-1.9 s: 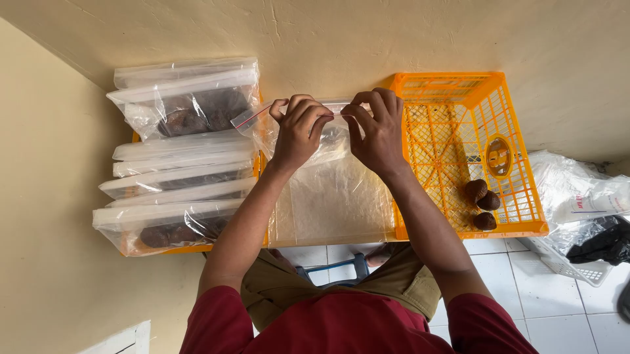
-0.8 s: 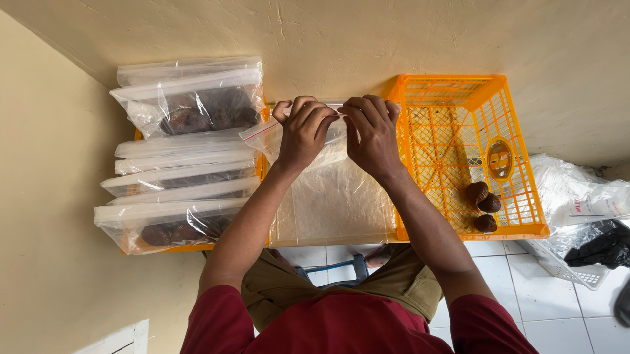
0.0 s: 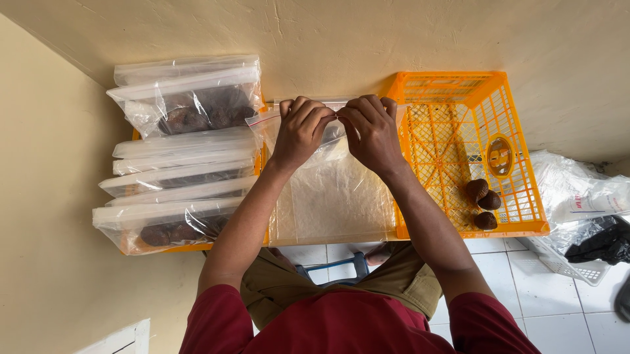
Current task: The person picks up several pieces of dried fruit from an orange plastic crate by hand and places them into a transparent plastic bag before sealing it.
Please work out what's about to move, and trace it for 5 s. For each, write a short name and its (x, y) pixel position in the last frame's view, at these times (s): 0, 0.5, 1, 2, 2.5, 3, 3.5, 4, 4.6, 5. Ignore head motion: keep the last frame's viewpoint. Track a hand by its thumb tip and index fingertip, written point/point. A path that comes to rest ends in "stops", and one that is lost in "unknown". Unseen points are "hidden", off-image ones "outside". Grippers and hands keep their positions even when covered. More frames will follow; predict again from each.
clear zip bag with four brown fruits: (331, 140) (334, 139) (337, 139) (338, 138) (337, 134) (341, 131) (343, 133) (346, 133) (344, 127) (355, 116)
left hand: (337, 114)/(331, 115) (336, 115)/(330, 108) (330, 113)/(325, 113) (333, 115)/(328, 119) (327, 111)/(322, 113) (326, 114)/(324, 116) (331, 115)/(329, 114) (331, 115)/(332, 117) (300, 104)/(300, 107) (265, 88)/(267, 90)
right hand: (340, 112)/(340, 116) (344, 110)/(344, 114) (346, 109)/(345, 113) (336, 115)/(337, 117) (345, 114)/(343, 116) (345, 114)/(343, 116) (340, 116)/(339, 118) (339, 114)/(338, 117) (380, 110)/(388, 112) (457, 98)/(457, 90)

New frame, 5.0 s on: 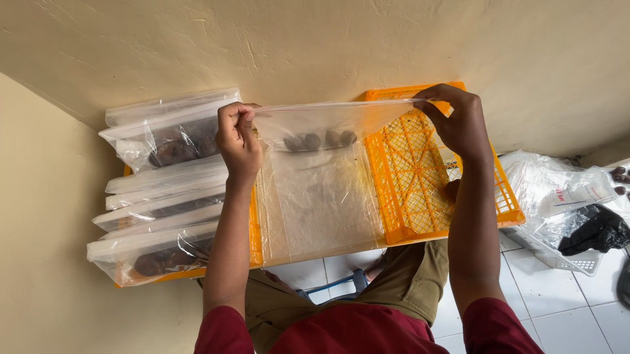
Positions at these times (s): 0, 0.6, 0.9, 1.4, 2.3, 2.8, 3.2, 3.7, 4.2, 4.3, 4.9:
clear zip bag with four brown fruits: (327, 129) (325, 158) (326, 158) (322, 168) (322, 172) stops
left hand: (244, 112)/(247, 113) (234, 116)/(254, 117) (251, 125)/(256, 117) (252, 134)/(249, 133) (261, 159)/(262, 145) (257, 155)/(264, 150) (260, 156)/(268, 151) (263, 160)/(265, 152) (260, 154)/(273, 149) (271, 167)/(274, 153) (264, 160)/(264, 146)
right hand: (415, 104)/(413, 98) (416, 100)/(416, 95) (409, 126)/(414, 103) (408, 127)/(406, 120) (404, 149)/(401, 131) (405, 145)/(399, 136) (406, 140)/(401, 130) (395, 145)/(391, 135) (399, 140)/(389, 133) (387, 156)/(384, 138) (393, 146)/(383, 138)

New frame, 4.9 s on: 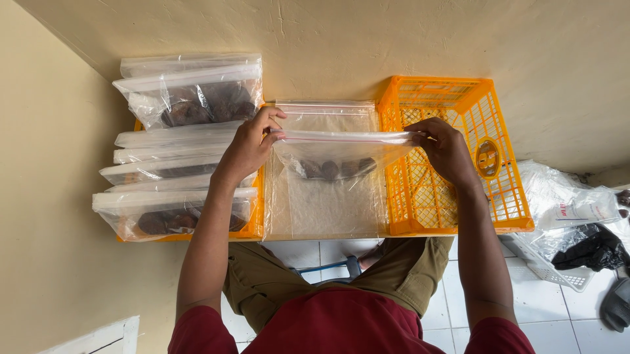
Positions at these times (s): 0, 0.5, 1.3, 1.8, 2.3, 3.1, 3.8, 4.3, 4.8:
clear zip bag with four brown fruits: (338, 156) (338, 157) (339, 161) (338, 160) (332, 163) (338, 165) (343, 155) (250, 90) (206, 107)
left hand: (282, 133)/(285, 118) (288, 152)/(289, 138) (292, 161)/(297, 143) (280, 149)/(295, 144) (295, 159)/(300, 149) (311, 156)/(317, 150) (311, 139)/(315, 141) (183, 61)/(205, 63) (152, 95)/(172, 86)
right hand: (416, 137)/(407, 127) (405, 151)/(403, 136) (398, 155)/(396, 139) (403, 144)/(393, 131) (389, 156)/(384, 153) (372, 151)/(359, 145) (398, 137)/(389, 128) (318, 59)/(323, 44) (254, 75)/(263, 69)

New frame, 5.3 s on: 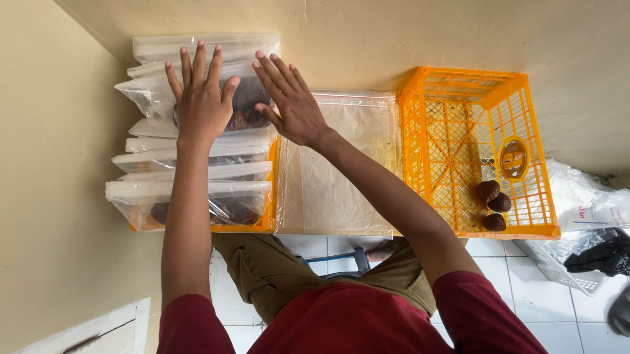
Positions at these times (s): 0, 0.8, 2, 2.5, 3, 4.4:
empty clear zip bag: (340, 163) (340, 165) (358, 135) (362, 122) (364, 127) (361, 140)
left hand: (236, 77)/(220, 48) (362, 106)/(356, 84) (335, 114)/(337, 115) (342, 118)/(335, 123) (315, 131)/(336, 113) (301, 147)/(309, 136)
right hand: (255, 107)/(255, 65) (371, 125)/(365, 101) (391, 113)/(389, 101) (405, 117)/(405, 115) (409, 118)/(409, 128) (425, 142)/(421, 130)

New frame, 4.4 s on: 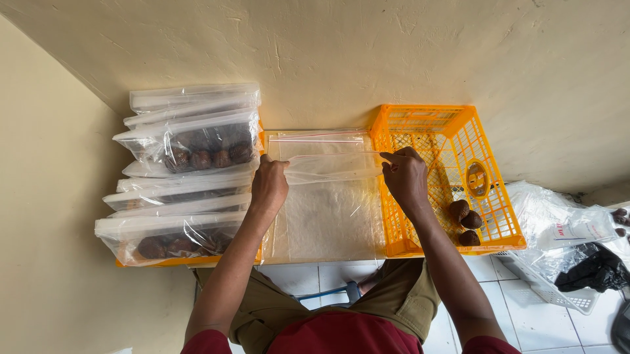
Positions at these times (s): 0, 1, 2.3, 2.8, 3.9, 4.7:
empty clear zip bag: (333, 167) (334, 177) (341, 177) (334, 170) (334, 162) (338, 164)
left hand: (279, 177)/(286, 167) (290, 186)/(292, 160) (290, 184)/(283, 166) (278, 161)/(276, 156) (283, 165)/(287, 152) (285, 170)/(287, 146)
right hand: (388, 165)/(383, 155) (388, 181)/(386, 164) (396, 170)/(401, 160) (394, 171)/(394, 166) (385, 168)/(383, 150) (394, 169)/(395, 146)

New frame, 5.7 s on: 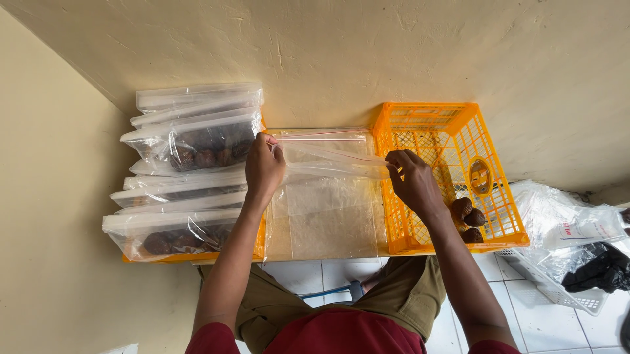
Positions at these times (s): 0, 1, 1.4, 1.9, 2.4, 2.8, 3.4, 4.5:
left hand: (275, 150)/(273, 145) (288, 164)/(293, 153) (287, 172)/(294, 148) (282, 174)/(283, 148) (295, 162)/(288, 148) (282, 145)/(279, 140) (282, 161)/(288, 146) (291, 170)/(290, 145)
right hand: (391, 167)/(386, 161) (392, 165)/(389, 145) (386, 175)/(383, 148) (407, 169)/(419, 154) (401, 162)/(401, 152) (395, 164)/(380, 167) (391, 161)/(387, 140) (406, 166)/(405, 147)

